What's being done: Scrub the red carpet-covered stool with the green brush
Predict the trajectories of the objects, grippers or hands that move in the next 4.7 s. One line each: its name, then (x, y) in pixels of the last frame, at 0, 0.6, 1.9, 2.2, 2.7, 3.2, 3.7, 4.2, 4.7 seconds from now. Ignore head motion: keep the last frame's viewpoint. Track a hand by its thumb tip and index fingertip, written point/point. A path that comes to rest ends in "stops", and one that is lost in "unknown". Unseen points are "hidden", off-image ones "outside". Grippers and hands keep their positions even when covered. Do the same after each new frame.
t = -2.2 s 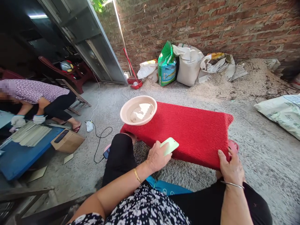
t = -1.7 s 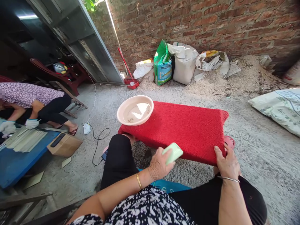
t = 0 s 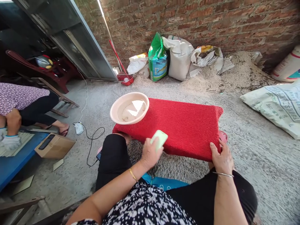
light green scrub brush: (158, 139) (160, 135) (166, 135) (168, 132) (189, 150) (170, 129) (153, 122) (168, 124) (194, 145)
left hand: (162, 149)/(159, 139) (164, 143)/(161, 134) (170, 145)/(166, 135) (170, 141)/(167, 132) (188, 156)/(185, 143) (174, 138)/(169, 130) (158, 127)/(154, 121) (171, 131)/(166, 124) (194, 152)/(190, 140)
right hand: (211, 142)/(219, 140) (211, 142)/(219, 140) (211, 142)/(219, 140) (211, 142)/(219, 140) (207, 142)/(220, 138) (205, 143)/(214, 136) stops

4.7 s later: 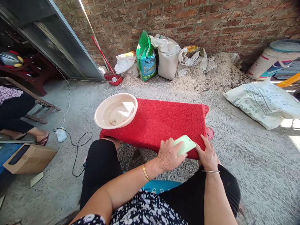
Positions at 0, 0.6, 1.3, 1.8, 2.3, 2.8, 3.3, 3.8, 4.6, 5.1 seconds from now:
light green scrub brush: (183, 146) (184, 145) (188, 145) (127, 137) (155, 145) (184, 164) (187, 164) (143, 117) (150, 116) (157, 113)
left hand: (184, 153)/(180, 140) (185, 151)/(181, 139) (188, 155)/(184, 142) (130, 141)/(127, 134) (156, 156)/(154, 146) (181, 176)/(181, 160) (183, 173)/(182, 159) (146, 121)/(142, 115) (157, 120)/(152, 117) (161, 119)/(157, 114)

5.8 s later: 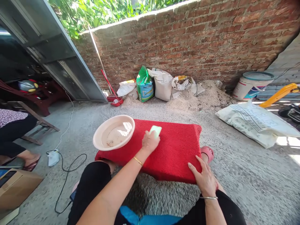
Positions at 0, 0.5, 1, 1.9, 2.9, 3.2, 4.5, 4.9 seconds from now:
light green scrub brush: (155, 133) (188, 146) (154, 130) (185, 142) (151, 126) (153, 126) (153, 124) (180, 128)
left hand: (159, 138)/(155, 134) (189, 151)/(184, 144) (160, 135)/(155, 132) (186, 147)/(181, 141) (155, 129)/(150, 126) (159, 130)/(154, 127) (159, 127)/(154, 125) (185, 134)/(180, 130)

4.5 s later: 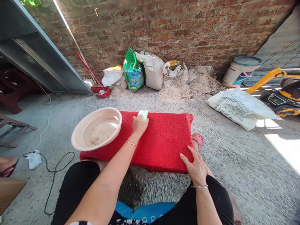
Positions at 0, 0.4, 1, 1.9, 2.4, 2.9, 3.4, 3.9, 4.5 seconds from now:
light green scrub brush: (142, 116) (172, 119) (142, 142) (143, 153) (141, 147) (115, 155) (118, 154) (139, 163) (144, 167)
left hand: (149, 119)/(144, 117) (177, 125)/(171, 121) (145, 150)/(142, 142) (143, 160)/(140, 151) (144, 157)/(141, 149) (121, 161)/(117, 153) (122, 161)/(119, 153) (139, 176)/(137, 164) (144, 179)/(142, 166)

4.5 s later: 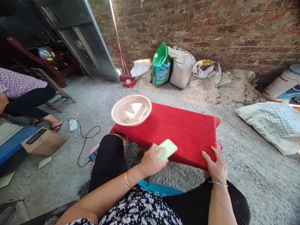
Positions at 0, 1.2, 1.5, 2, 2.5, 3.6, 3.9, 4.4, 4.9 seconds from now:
light green scrub brush: (166, 151) (168, 157) (148, 135) (157, 136) (187, 166) (172, 170) (171, 174) (168, 179) (163, 170)
left hand: (165, 160)/(164, 150) (165, 166)/(165, 154) (151, 142)/(148, 135) (159, 144)/(157, 136) (182, 175)/(183, 162) (170, 180)/(172, 173) (167, 185)/(171, 176) (162, 190)/(170, 181) (160, 178)/(166, 171)
right hand: (203, 151)/(211, 148) (203, 151)/(212, 147) (203, 151)/(212, 147) (203, 151)/(212, 147) (203, 151)/(212, 147) (205, 151)/(213, 148) (182, 164)/(182, 154) (169, 182)/(164, 159) (161, 179)/(162, 156)

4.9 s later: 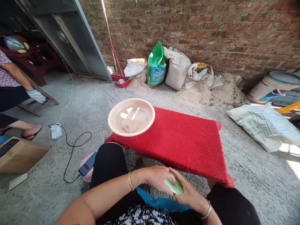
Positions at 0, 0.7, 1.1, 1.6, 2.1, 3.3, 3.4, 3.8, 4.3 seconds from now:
light green scrub brush: (174, 186) (167, 184) (191, 169) (244, 195) (211, 178) (202, 162) (231, 176) (187, 157) (224, 169)
left hand: (172, 198)/(176, 187) (158, 140)/(158, 131) stops
right hand: (174, 198)/(169, 169) (167, 198)/(165, 181) (184, 175)/(189, 164) (231, 189)/(242, 188) (207, 185)/(212, 176) (199, 169)/(203, 161) (221, 175)/(229, 173) (187, 164)/(189, 156) (217, 171)/(222, 168)

